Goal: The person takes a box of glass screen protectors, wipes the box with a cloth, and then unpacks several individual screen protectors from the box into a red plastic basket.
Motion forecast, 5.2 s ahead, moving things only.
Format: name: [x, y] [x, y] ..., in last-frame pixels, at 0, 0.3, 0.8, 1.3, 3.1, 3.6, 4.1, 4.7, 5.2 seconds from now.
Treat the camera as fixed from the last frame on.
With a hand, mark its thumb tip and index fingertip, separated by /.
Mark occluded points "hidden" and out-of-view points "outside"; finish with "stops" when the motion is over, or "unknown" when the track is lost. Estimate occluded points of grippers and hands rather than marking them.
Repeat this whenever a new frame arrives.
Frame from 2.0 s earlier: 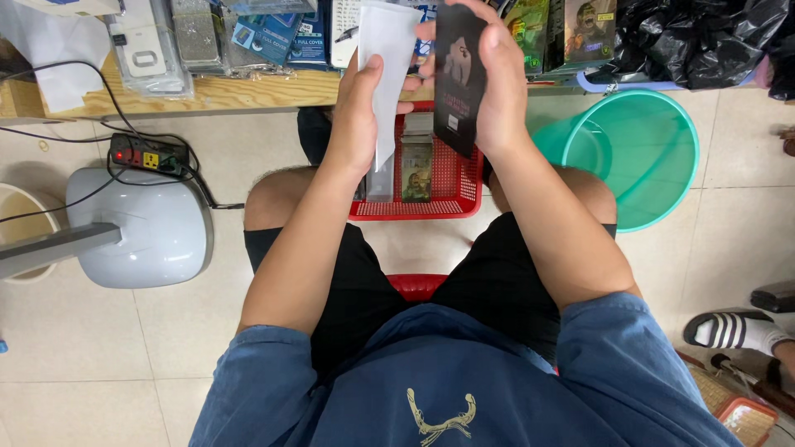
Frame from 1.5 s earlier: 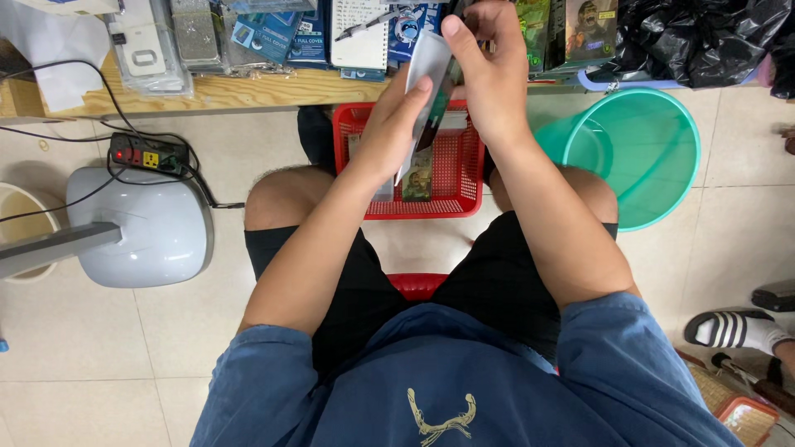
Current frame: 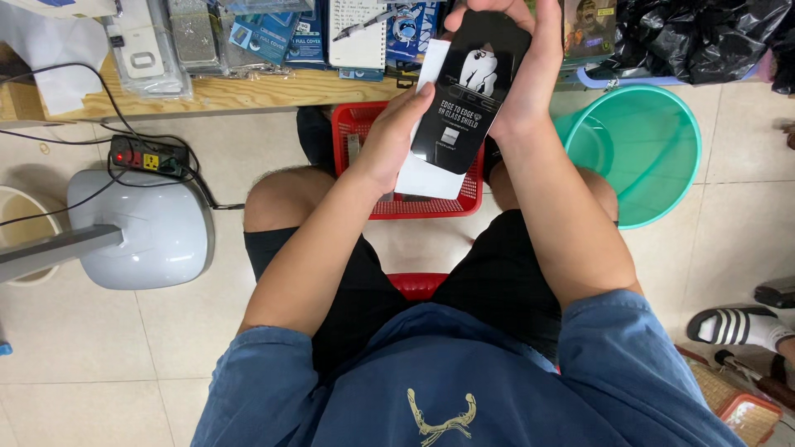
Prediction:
black glass screen protector: [470, 92] [468, 95] [465, 97] [473, 93] hidden [527, 64] [520, 66] [481, 59] [468, 51]
white paper sleeve: [425, 143] [422, 143] [420, 140] [417, 110] [430, 127] [442, 148] [444, 149] [440, 133] [434, 127]
left hand: [429, 89]/[436, 78] [430, 89]/[444, 74] [428, 87]/[447, 70] [416, 77]/[436, 65] [440, 122]/[414, 126] [453, 138]/[438, 144] [456, 131]/[448, 139] [445, 108]/[453, 99] [438, 100]/[445, 97]

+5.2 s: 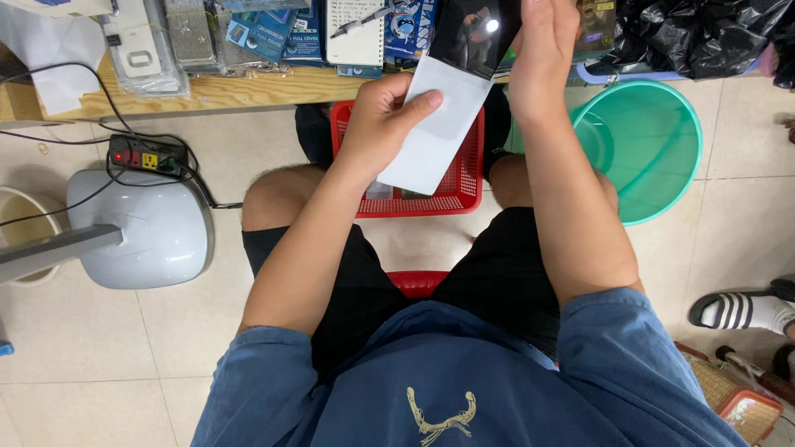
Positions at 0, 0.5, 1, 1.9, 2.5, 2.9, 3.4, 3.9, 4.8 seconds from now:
black glass screen protector: [467, 47] [451, 44] hidden hidden hidden hidden hidden hidden hidden
white paper sleeve: [434, 124] [429, 119] [423, 113] [424, 93] [422, 108] [414, 162] [421, 179] [418, 175] [418, 170]
left hand: [438, 97]/[444, 94] [432, 88]/[432, 91] [421, 79]/[420, 92] [398, 63]/[401, 51] [379, 55]/[384, 47] [378, 60]/[384, 49] [359, 57]/[365, 51] [324, 60]/[331, 51] [332, 63]/[341, 59]
right hand: outside/[534, 37] [503, 5]/[445, 11] [447, 45]/[419, 54] [437, 52]/[426, 48] [430, 72]/[415, 69] [426, 137]/[416, 134] [436, 160]/[425, 157] [392, 153]/[399, 143] [385, 147]/[385, 143]

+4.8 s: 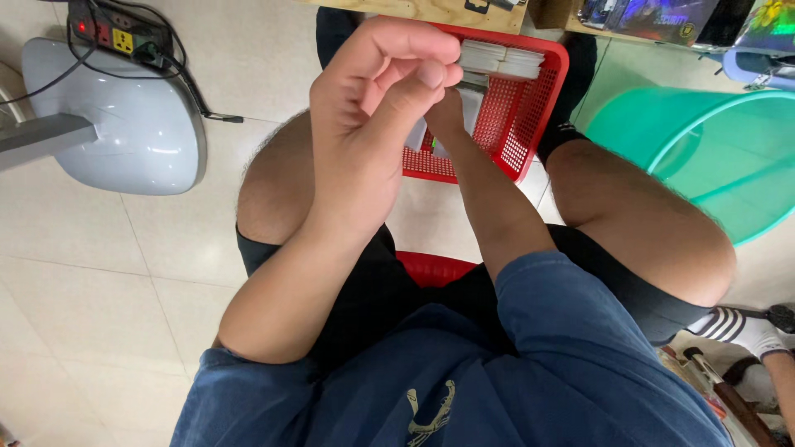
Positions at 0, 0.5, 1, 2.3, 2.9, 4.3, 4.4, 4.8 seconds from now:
white paper sleeve: [416, 134] [453, 99] [526, 30] [593, 55] [606, 60] [547, 172] [546, 163] [517, 172]
black glass screen protector: hidden hidden hidden hidden [794, 0] [752, 58] outside [633, 124]
left hand: [437, 68]/[451, 52] [442, 52]/[456, 36] [491, 47]/outside [584, 167]/[584, 132] [588, 155]/[588, 136] [605, 183]/[635, 199] [601, 172]/[631, 189] [581, 115]/[657, 146]

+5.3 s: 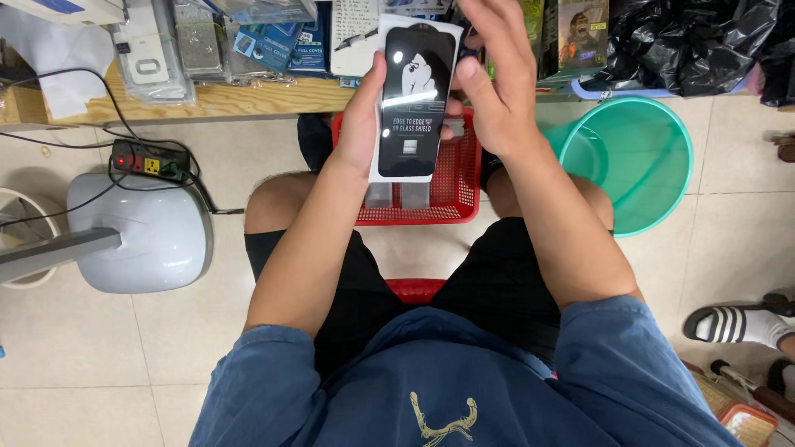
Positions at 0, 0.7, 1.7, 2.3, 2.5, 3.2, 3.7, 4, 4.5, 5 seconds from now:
white paper sleeve: [410, 112] [365, 112] [371, 115] [320, 108] [314, 102] [326, 104] [339, 106] [351, 105] [376, 98] [393, 109]
black glass screen protector: [415, 99] [376, 80] [398, 97] [341, 73] [336, 69] [354, 78] [369, 91] [384, 97] [401, 96] [412, 107]
left hand: [382, 55]/[447, 69] [329, 32]/[401, 31] [372, 54]/[414, 39] [284, 25]/[365, 20] [275, 21]/[363, 11] [297, 23]/[379, 18] [324, 40]/[396, 33] [345, 54]/[403, 41] [358, 55]/[395, 36] [383, 67]/[412, 40]
right hand: [469, 64]/[457, 5] [394, 146]/[369, 74] [401, 136]/[387, 55] [360, 198]/[328, 145] [373, 186]/[343, 128] [400, 148]/[379, 78] [380, 182]/[344, 122] [403, 125]/[394, 47] [391, 157]/[369, 81] [403, 138]/[396, 50]

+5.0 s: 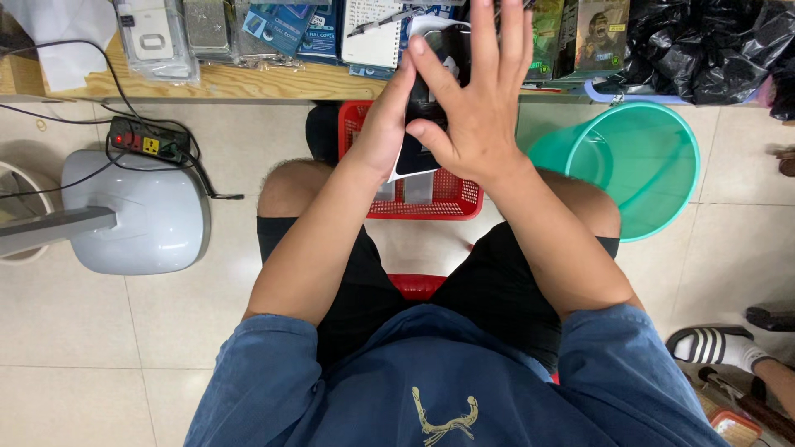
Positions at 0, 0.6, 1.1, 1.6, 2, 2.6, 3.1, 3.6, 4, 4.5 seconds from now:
white paper sleeve: [410, 99] [379, 93] [378, 96] [361, 89] [337, 86] [334, 77] [330, 77] [348, 81] [375, 92] [401, 94]
black glass screen protector: [430, 99] [415, 85] [412, 85] [389, 73] [367, 64] [360, 48] [355, 48] [369, 59] [391, 78] [416, 96]
left hand: [405, 56]/[434, 30] [372, 33]/[450, 41] [380, 26]/[440, 37] [348, 14]/[402, 12] [316, 7]/outside [299, 11]/[365, 3] [299, 11]/[372, 10] [303, 8]/[376, 11] [341, 22]/[406, 16] [384, 37]/[429, 14]
right hand: [420, 130]/[419, 38] [458, 87]/outside [458, 102]/[453, 11] [443, 135]/[417, 51] [431, 155]/[399, 71] [411, 175]/[374, 107] [409, 166]/[377, 102] [408, 187]/[370, 125] [413, 180]/[374, 116] [431, 144]/[397, 69]

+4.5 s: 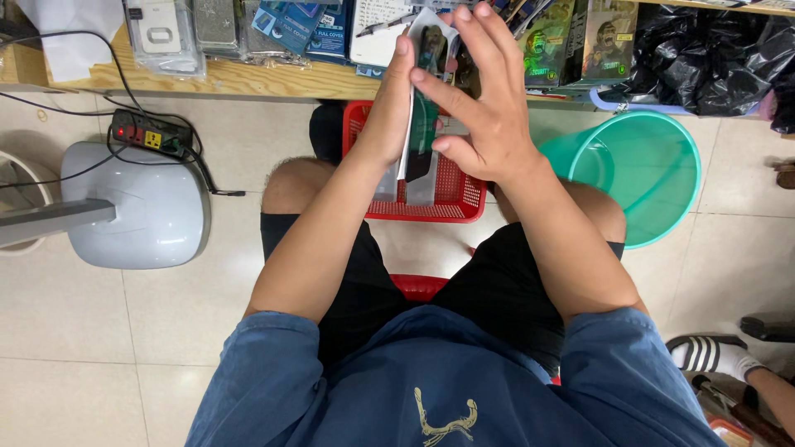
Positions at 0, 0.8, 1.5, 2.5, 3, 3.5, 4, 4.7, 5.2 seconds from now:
white paper sleeve: [412, 97] [418, 84] [382, 72] [450, 83] [432, 73] [411, 72] [416, 72] stops
black glass screen protector: [427, 99] [434, 90] [401, 75] [467, 84] [491, 88] [537, 83] [532, 86] [529, 87] [525, 90]
left hand: [399, 41]/[443, 19] [429, 44]/[431, 19] [379, 16]/[389, 7] [478, 110]/[459, 14] [443, 70]/[443, 18] [422, 57]/[427, 27] [423, 58]/[428, 25] [430, 58]/[438, 25] [428, 59]/[431, 26]
right hand: [443, 148]/[412, 72] [466, 109]/[440, 45] [435, 182]/[404, 133] [483, 102]/[482, 21] [553, 47]/[497, 16] [634, 20]/[541, 13] [618, 21]/[537, 11] [611, 18]/[533, 17] [610, 24]/[531, 5]

